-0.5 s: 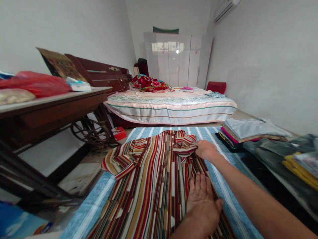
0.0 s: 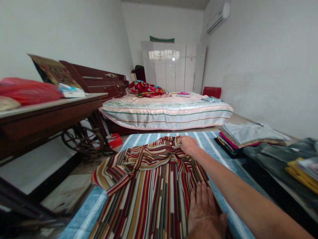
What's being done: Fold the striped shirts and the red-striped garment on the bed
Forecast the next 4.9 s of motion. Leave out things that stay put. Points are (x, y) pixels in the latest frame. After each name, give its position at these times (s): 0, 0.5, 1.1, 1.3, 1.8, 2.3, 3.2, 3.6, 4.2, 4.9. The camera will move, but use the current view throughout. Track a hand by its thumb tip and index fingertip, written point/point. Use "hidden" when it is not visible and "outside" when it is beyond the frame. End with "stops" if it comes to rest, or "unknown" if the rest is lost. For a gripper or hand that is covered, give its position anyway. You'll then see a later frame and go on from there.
red-striped long-sleeved garment: (152, 189) (153, 189) (155, 189) (155, 188) (155, 188) (156, 189) (156, 186) (156, 181) (160, 179) (161, 184)
left hand: (227, 213)/(210, 187) (229, 215)/(209, 187) (225, 214)/(212, 188) (225, 214)/(212, 188) (227, 214)/(211, 189) (226, 214)/(212, 188) (229, 213)/(211, 186) (201, 186)/(202, 181) (171, 146)/(170, 146) (162, 162)/(161, 162)

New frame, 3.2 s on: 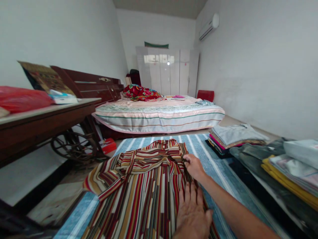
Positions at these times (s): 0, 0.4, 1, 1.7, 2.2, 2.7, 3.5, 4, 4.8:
red-striped long-sleeved garment: (149, 189) (149, 185) (154, 182) (155, 186) (158, 187) (165, 185) (164, 187) (167, 189) (169, 191)
left hand: (215, 210)/(201, 186) (191, 187)/(193, 183) (164, 150)/(163, 150) (155, 165)/(154, 166) (178, 148)/(174, 151) unknown
right hand: (188, 163)/(183, 160) (186, 168)/(181, 167) (187, 169)/(180, 165) (186, 169)/(180, 161) (186, 170)/(180, 162) (187, 169)/(181, 164) stops

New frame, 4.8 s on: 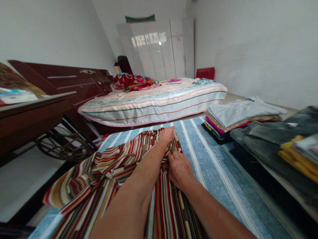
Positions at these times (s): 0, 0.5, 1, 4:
red-striped long-sleeved garment: (155, 191) (147, 191) (146, 187) (136, 204)
left hand: (174, 133)/(175, 129) (173, 140)/(176, 141) unknown
right hand: (173, 166)/(169, 160) (173, 166)/(169, 160) (178, 150)/(171, 147) unknown

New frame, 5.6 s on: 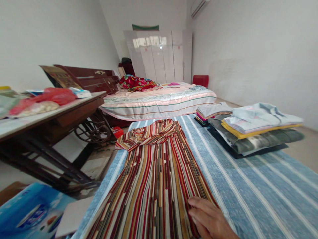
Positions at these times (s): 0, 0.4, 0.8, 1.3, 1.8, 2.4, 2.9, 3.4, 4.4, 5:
right hand: (198, 217)/(191, 215) (186, 189)/(178, 180) (179, 174)/(173, 166) (175, 147)/(171, 148) (174, 147)/(171, 144) (175, 148)/(172, 146) (175, 148)/(172, 145) (175, 148)/(172, 145) (175, 147)/(172, 145) (174, 142)/(172, 137)

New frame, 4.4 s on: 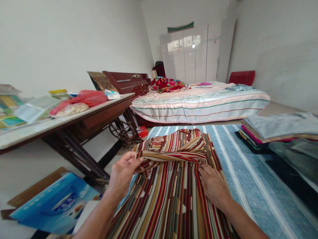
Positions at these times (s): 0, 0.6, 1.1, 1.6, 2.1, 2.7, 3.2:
left hand: (145, 160)/(141, 159) (149, 169)/(148, 163) (153, 189)/(150, 195) (182, 174)/(186, 174) (167, 187)/(166, 183) (154, 191)/(151, 192) (151, 194)/(144, 185)
right hand: (204, 177)/(198, 170) (203, 167)/(201, 157) (207, 165)/(205, 166) (207, 166)/(204, 164) (205, 167)/(200, 165) (206, 167)/(202, 166) (207, 168)/(203, 167)

